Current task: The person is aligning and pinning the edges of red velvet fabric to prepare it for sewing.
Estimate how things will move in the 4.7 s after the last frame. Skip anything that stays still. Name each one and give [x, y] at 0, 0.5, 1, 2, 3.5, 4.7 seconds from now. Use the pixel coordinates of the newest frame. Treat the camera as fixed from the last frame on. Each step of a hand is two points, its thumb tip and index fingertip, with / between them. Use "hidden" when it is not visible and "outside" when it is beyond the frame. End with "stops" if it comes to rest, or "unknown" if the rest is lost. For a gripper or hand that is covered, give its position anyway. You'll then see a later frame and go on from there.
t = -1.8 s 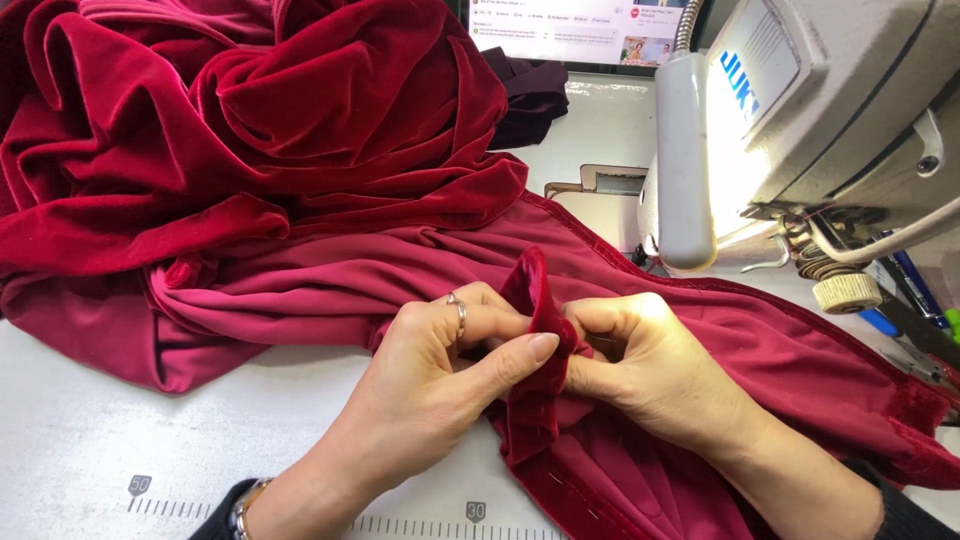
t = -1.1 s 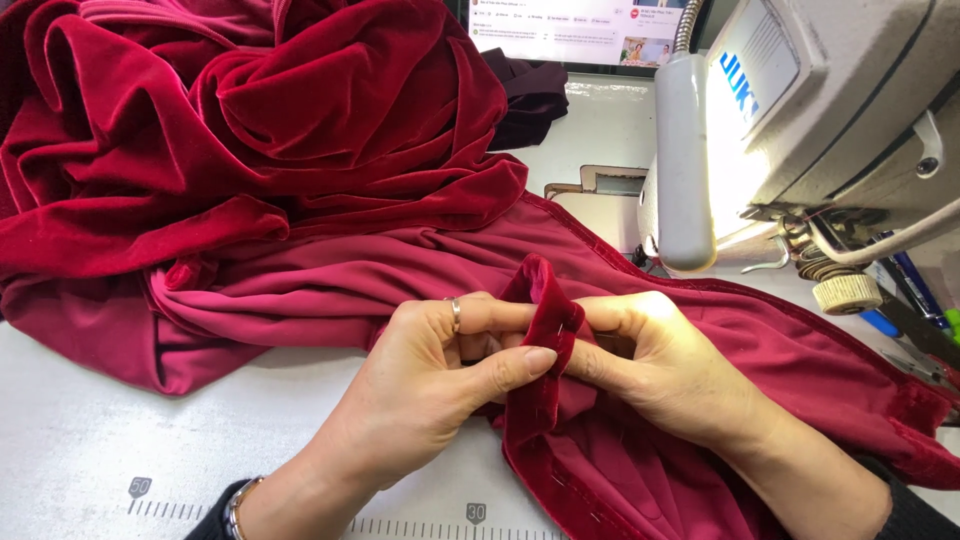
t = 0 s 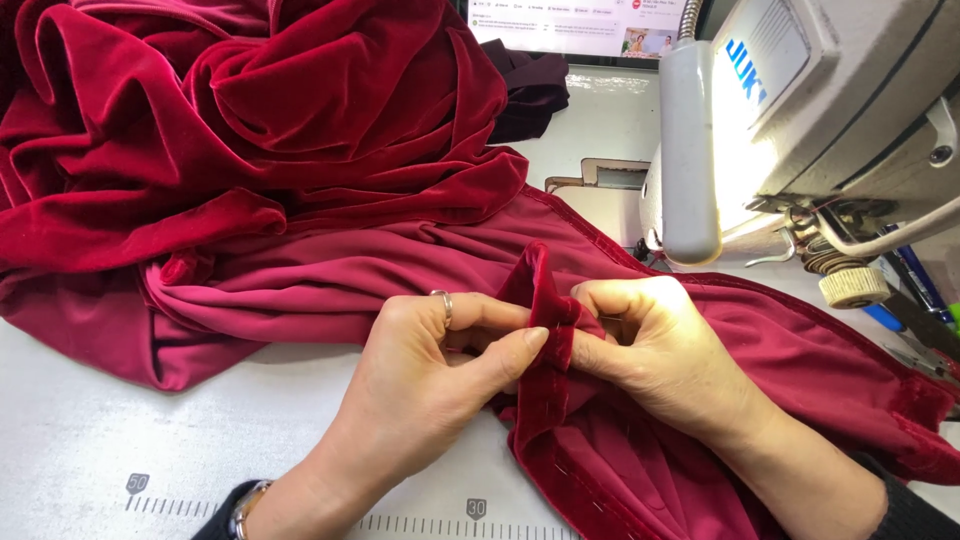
left hand: [547, 337]/[559, 333] [552, 354]/[536, 338] [544, 343]/[557, 332] [544, 337]/[538, 338] [535, 346]/[506, 320] [526, 342]/[524, 306]
right hand: [541, 335]/[618, 349] [541, 341]/[545, 363] [538, 341]/[592, 360] [547, 327]/[604, 352] [550, 334]/[573, 354] [551, 335]/[567, 349]

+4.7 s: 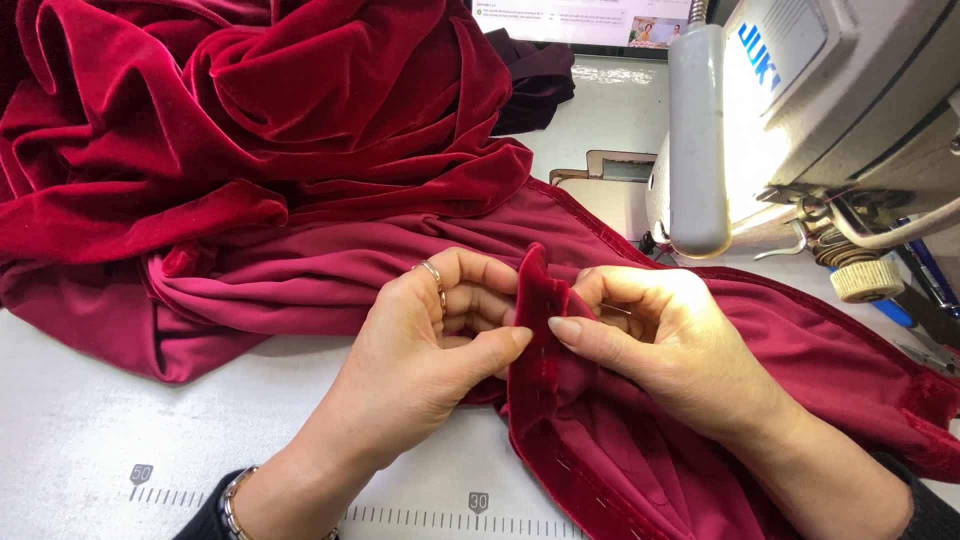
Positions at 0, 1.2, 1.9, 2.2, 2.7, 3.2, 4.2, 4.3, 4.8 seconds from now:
red velvet garment: [487, 243] [484, 356] [527, 471] [556, 419] [544, 356] [529, 334] [544, 336] [538, 335] [486, 362]
hand sewing needle with thread: hidden hidden [849, 446] [765, 415] [720, 357] [806, 341] [665, 444] [640, 440] hidden
left hand: [529, 335]/[526, 298] [337, 508]/[308, 371] outside outside/[577, 524] [464, 437]/[449, 365] [453, 430]/[439, 368] [459, 423]/[443, 367] [454, 427]/[438, 370] [330, 518]/[335, 497]
right hand: [553, 328]/[570, 342] outside outside outside [770, 462]/[735, 430] [923, 468]/[835, 403] [747, 500]/[737, 493] [730, 503]/[718, 491] outside

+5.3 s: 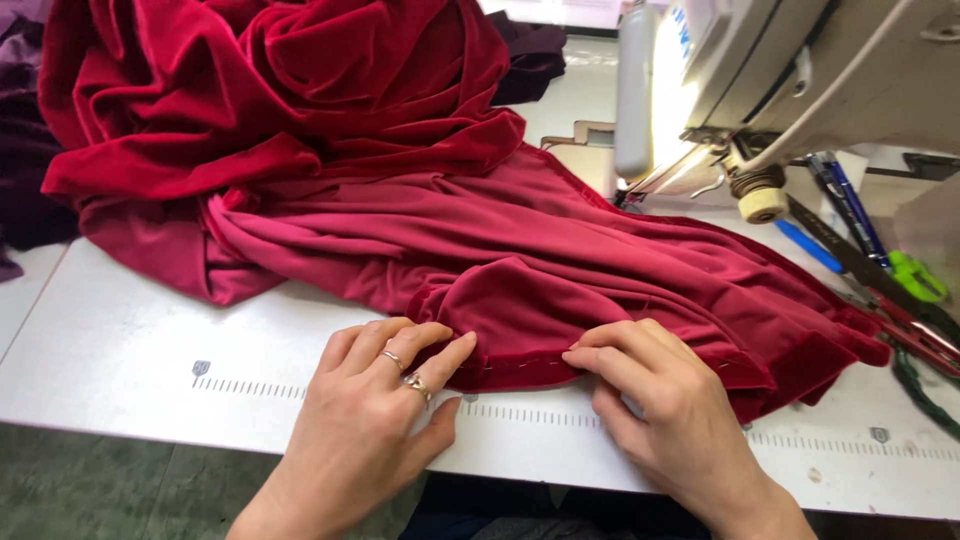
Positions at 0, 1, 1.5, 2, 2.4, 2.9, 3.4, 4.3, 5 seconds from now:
red-handled thread snips: [915, 337] [894, 307] [823, 315] [648, 356] [635, 379] [520, 401] [504, 390] [926, 334] [823, 316]
left hand: [452, 392]/[471, 340] [466, 351]/[491, 336] [441, 353]/[472, 327] [442, 360]/[469, 340] [446, 361]/[472, 341] [445, 356]/[467, 341] [454, 361]/[466, 350] [479, 389]/[477, 362] [484, 394]/[477, 378]
right hand: [596, 375]/[570, 356] [906, 352]/[887, 286] [819, 361]/[823, 302] [645, 384]/[653, 317] [620, 404]/[628, 342] [513, 422]/[516, 374] [498, 411]/[501, 366] [879, 331]/[926, 312] [504, 408]/[501, 358]

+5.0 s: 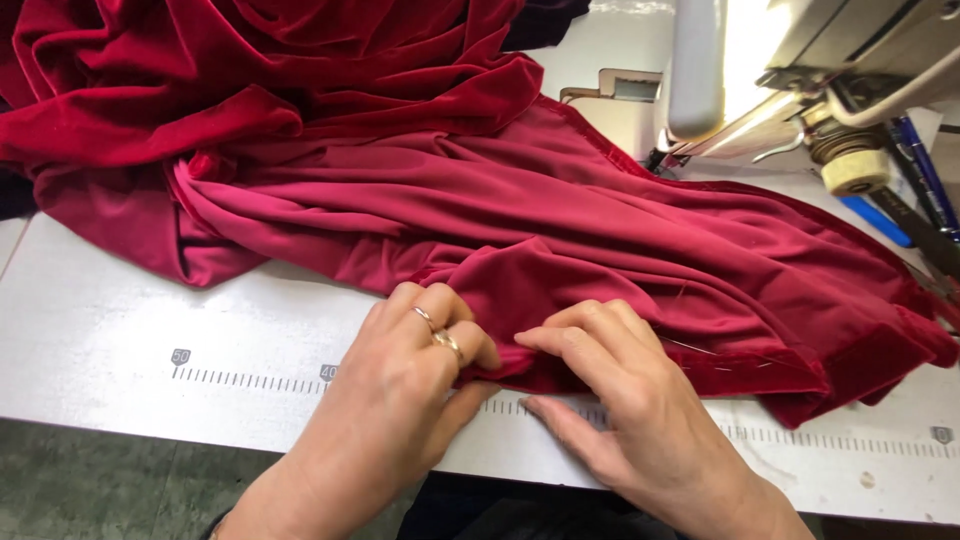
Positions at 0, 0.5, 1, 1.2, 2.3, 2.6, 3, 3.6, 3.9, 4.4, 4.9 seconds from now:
left hand: [497, 378]/[489, 361] [470, 409]/[494, 388] [476, 414]/[493, 405] [478, 403]/[499, 385] [484, 419]/[493, 424] [494, 413]/[488, 431] [494, 419]/[491, 438] [496, 418]/[489, 440] [493, 417]/[490, 436] [487, 428]/[490, 443] [488, 424]/[482, 445]
right hand: [520, 396]/[517, 340] [530, 387]/[511, 371] [514, 396]/[513, 364] [522, 391]/[517, 374] [514, 392]/[509, 375] [526, 379]/[525, 378] [522, 379]/[508, 390] [532, 387]/[540, 387] [519, 390]/[509, 387] [509, 398]/[517, 400] [534, 398]/[540, 399]

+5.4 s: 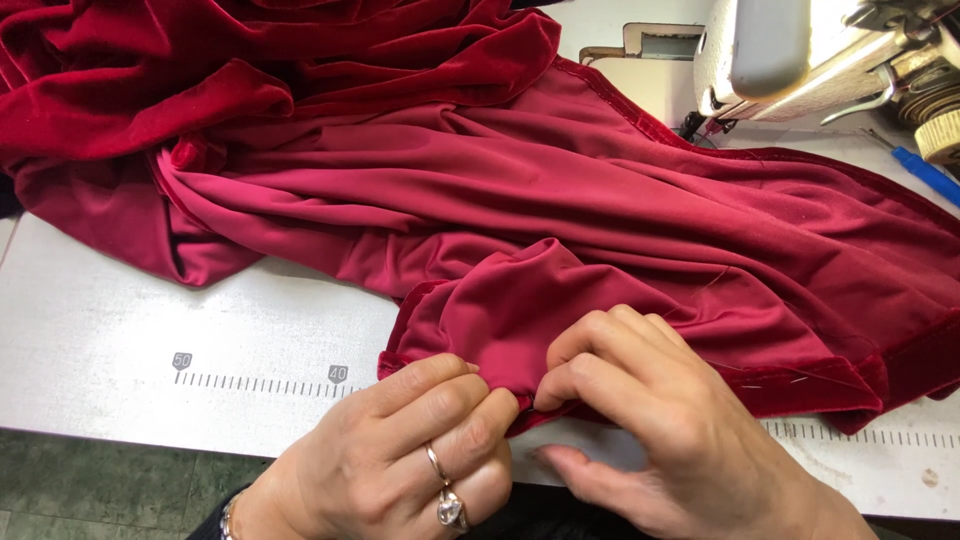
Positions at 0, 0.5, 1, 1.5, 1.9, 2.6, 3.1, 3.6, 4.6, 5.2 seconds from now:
red velvet garment: [510, 192] [510, 198] [513, 207] [523, 207] [524, 207] [523, 206] [521, 206] [519, 205] [525, 206] [524, 212]
left hand: [502, 445]/[493, 454] [501, 391]/[524, 376] [536, 420]/[537, 407] [545, 423]/[499, 423] [543, 421]/[511, 424] [536, 407]/[487, 411] [523, 402]/[471, 402] [530, 402]/[498, 377] [533, 408]/[549, 384] [487, 415]/[516, 378]
right hand: [538, 443]/[543, 407] [577, 382]/[573, 376] [578, 390]/[571, 388] [649, 422]/[638, 410] [648, 409]/[636, 397] [650, 395]/[642, 381] [651, 395]/[641, 381] [649, 397]/[641, 383] [652, 398]/[644, 384] [588, 453]/[590, 398]

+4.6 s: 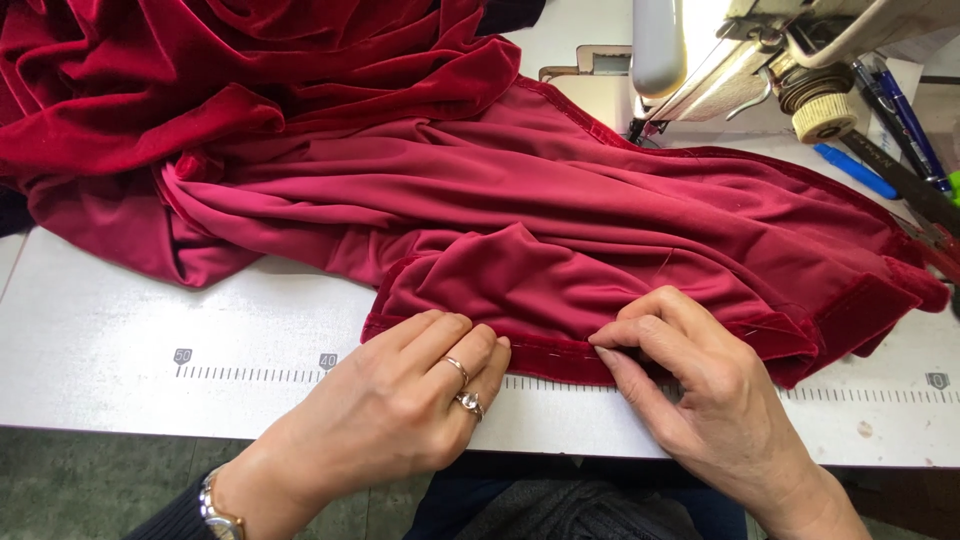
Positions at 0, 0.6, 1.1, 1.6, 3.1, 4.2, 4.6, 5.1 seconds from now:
red velvet garment: [480, 192] [478, 195] [478, 192] [479, 191] [481, 182] [477, 174] [474, 169] [473, 160]
left hand: [492, 361]/[507, 343] [453, 370]/[479, 340] [476, 364]/[477, 339] [468, 359]/[475, 338] [436, 306]/[423, 260] [488, 299]/[422, 212] [489, 295]/[414, 202] [491, 293]/[410, 200]
right hand: [600, 354]/[592, 342] [543, 401]/[542, 351] [510, 368]/[511, 341] [510, 365]/[509, 349] [587, 350]/[597, 356] [611, 311]/[587, 306] [579, 407]/[582, 412] [540, 297]/[546, 307]

